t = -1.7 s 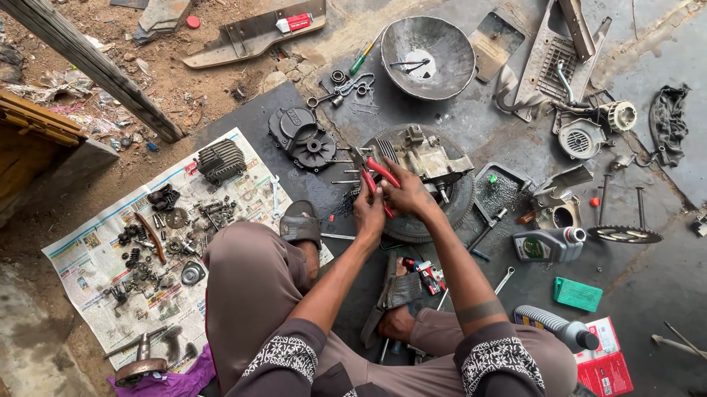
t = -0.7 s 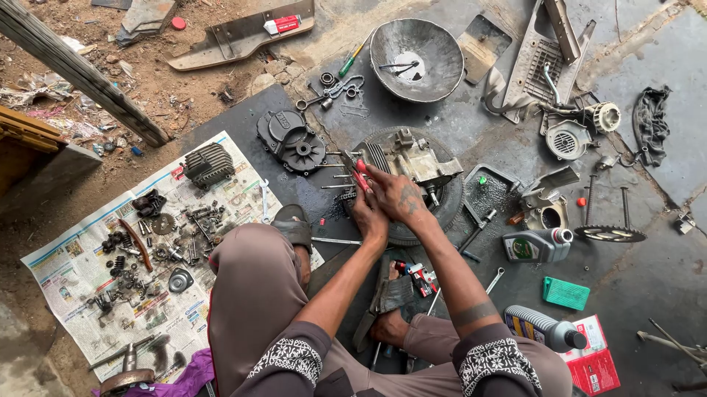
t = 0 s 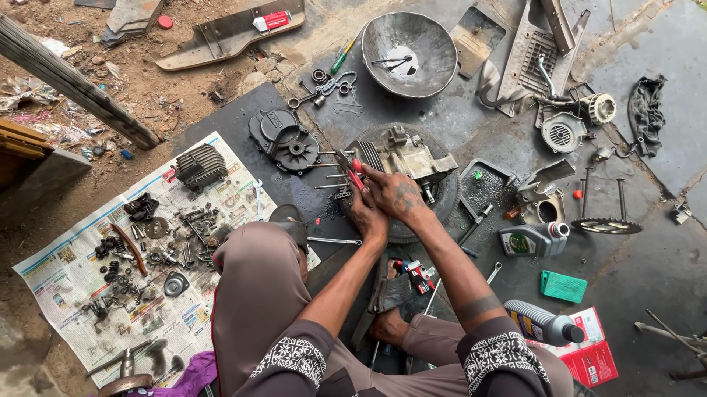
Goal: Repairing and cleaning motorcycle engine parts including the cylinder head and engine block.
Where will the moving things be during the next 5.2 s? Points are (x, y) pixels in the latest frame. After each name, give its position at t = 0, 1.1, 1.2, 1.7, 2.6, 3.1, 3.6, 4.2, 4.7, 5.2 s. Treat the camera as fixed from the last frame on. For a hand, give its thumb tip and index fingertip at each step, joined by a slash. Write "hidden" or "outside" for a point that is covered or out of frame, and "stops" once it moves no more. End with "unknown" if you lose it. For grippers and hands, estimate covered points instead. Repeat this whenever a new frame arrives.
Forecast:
red-handled pliers: (352, 173) (353, 171) (354, 173) (353, 175) (357, 178) (412, 178) (406, 241) (354, 283) stops
left hand: (363, 187)/(355, 174) (365, 189)/(357, 176) (366, 189)/(358, 176) (374, 190)/(362, 176) (372, 194)/(364, 180) (409, 208)/(391, 183) (405, 246)/(400, 242) (377, 289)/(376, 280) (426, 326)/(420, 289) (418, 300)/(421, 287)
right hand: (366, 184)/(361, 165) (369, 184)/(363, 165) (367, 184)/(362, 165) (370, 185)/(365, 166) (366, 186)/(361, 168) (418, 211)/(418, 202) (401, 255)/(400, 264) (374, 318)/(381, 296) (421, 325)/(421, 297) (497, 373)/(499, 364)

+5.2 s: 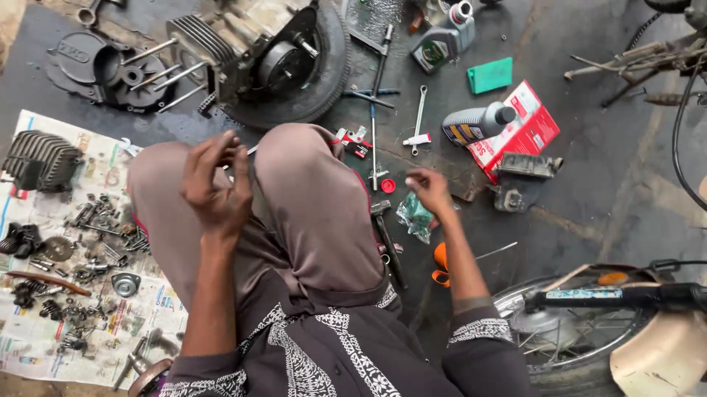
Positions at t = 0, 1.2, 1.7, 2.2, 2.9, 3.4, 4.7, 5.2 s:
purple cloth: hidden (176, 361) (91, 329) (128, 77) (168, 68) (163, 61) (149, 59) (153, 59)
left hand: (240, 150)/(229, 135) (191, 333)/(187, 335) outside (115, 85)/(84, 64) (155, 68)/(159, 64) (171, 63)/(156, 49) (152, 45)/(145, 46) (153, 45)/(151, 45)

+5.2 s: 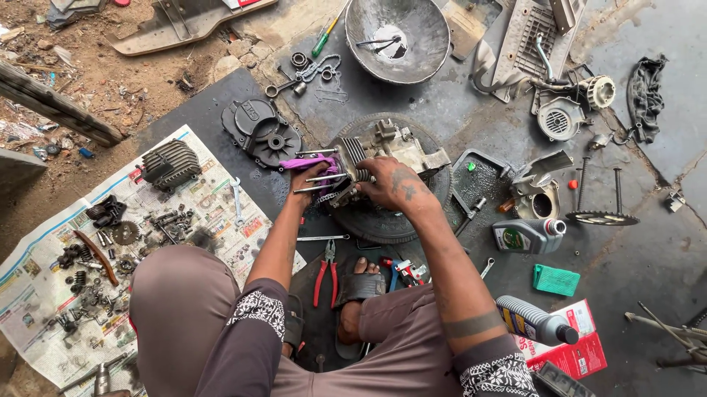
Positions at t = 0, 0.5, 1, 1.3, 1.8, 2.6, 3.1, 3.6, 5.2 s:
purple cloth: (313, 167) (312, 166) (307, 170) (313, 184) (271, 224) (324, 260) stops
left hand: (325, 165)/(322, 162) (327, 176)/(324, 175) (329, 172)/(317, 166) (330, 176)/(321, 169) (273, 222)/(269, 219) (234, 344)/(184, 310) (334, 356)/(323, 338) (356, 316)/(351, 309) outside
right hand: (359, 187)/(360, 166) (355, 191)/(358, 167) (354, 196)/(353, 175) (336, 166)/(334, 150) (302, 173)/(304, 167) (298, 259)/(291, 245) (304, 237)/(294, 218) (290, 252)/(279, 219) (259, 254)/(259, 248)

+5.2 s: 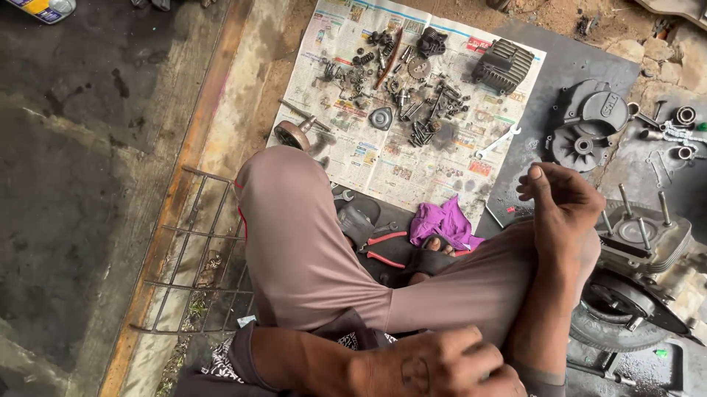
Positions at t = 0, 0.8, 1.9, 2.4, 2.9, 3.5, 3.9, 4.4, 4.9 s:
metal cylinder head with pale green gasket: hidden hidden outside outside (441, 109) (566, 268) (555, 300) (605, 386) (572, 366)
left hand: outside/(477, 389) outside/(227, 2) outside outside/(220, 7) (409, 118)/(380, 119) (467, 206)/(482, 180) (429, 241)/(460, 224) (499, 298)/(529, 277) (439, 288)/(468, 247)
right hand: (535, 171)/(535, 168) (421, 202)/(420, 181) (457, 259)/(461, 236) (434, 196)/(442, 168) (512, 116)/(472, 96) (527, 234)/(513, 198) outside/(545, 394) (486, 388)/(482, 383) (548, 337)/(559, 290)

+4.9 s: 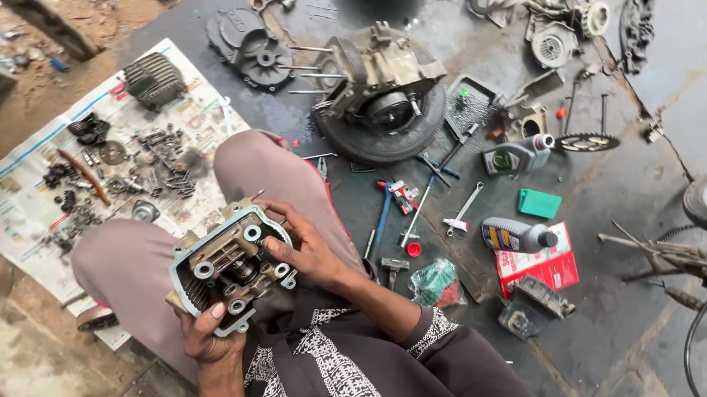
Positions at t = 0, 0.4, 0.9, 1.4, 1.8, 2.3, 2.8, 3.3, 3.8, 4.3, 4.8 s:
purple cloth: (272, 216) (272, 216) (272, 216) (272, 216) (272, 216) (272, 216) (272, 216) (272, 216) (241, 183) outside outside
metal cylinder head with pale green gasket: (232, 268) (184, 313) (182, 272) (229, 222) (238, 188) (252, 135) (267, 129) (184, 136) (165, 140) (183, 218) (160, 240)
left hand: (219, 308)/(202, 260) outside (235, 305)/(193, 314) outside (346, 376)/(349, 393) outside (245, 216)/(220, 192) (249, 220)/(232, 205) (200, 180)/(207, 189) outside outside
right hand: (270, 242)/(260, 205) (72, 346)/(68, 380) (86, 380)/outside (210, 257)/(215, 280) (244, 242)/(239, 265) (251, 129)/(222, 138) (261, 127)/(232, 113) (177, 138)/(146, 135) (183, 145)/(133, 129) (158, 216)/(120, 219) (180, 203)/(120, 222)

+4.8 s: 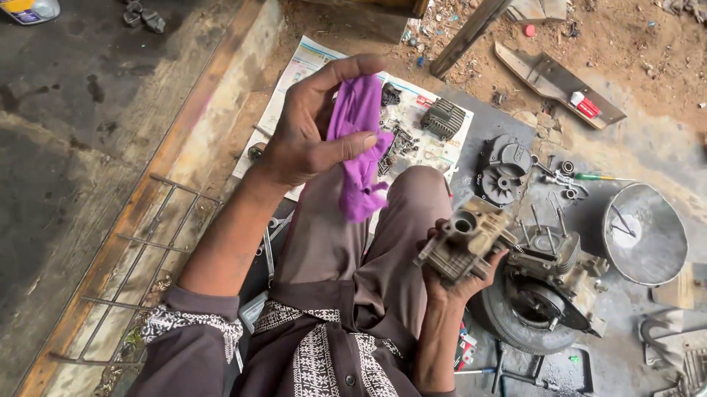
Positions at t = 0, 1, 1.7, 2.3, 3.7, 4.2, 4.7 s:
purple cloth: (359, 143) (406, 247) (362, 197) (376, 180) stops
metal cylinder head with pale green gasket: (466, 243) (573, 322) (411, 221) (415, 217) hidden hidden hidden
left hand: (371, 141)/(380, 66) (373, 226)/(404, 185) (349, 165)/(354, 158) (385, 214)/(376, 160) (313, 96)/(322, 82) (317, 88)/(319, 90) (316, 82)/(319, 76)
right hand: (511, 252)/(468, 213) (582, 331)/(560, 292) (451, 221)/(435, 214) (446, 217)/(441, 229) (429, 122)/(430, 118) (427, 129)/(428, 125) (429, 122)/(430, 118)

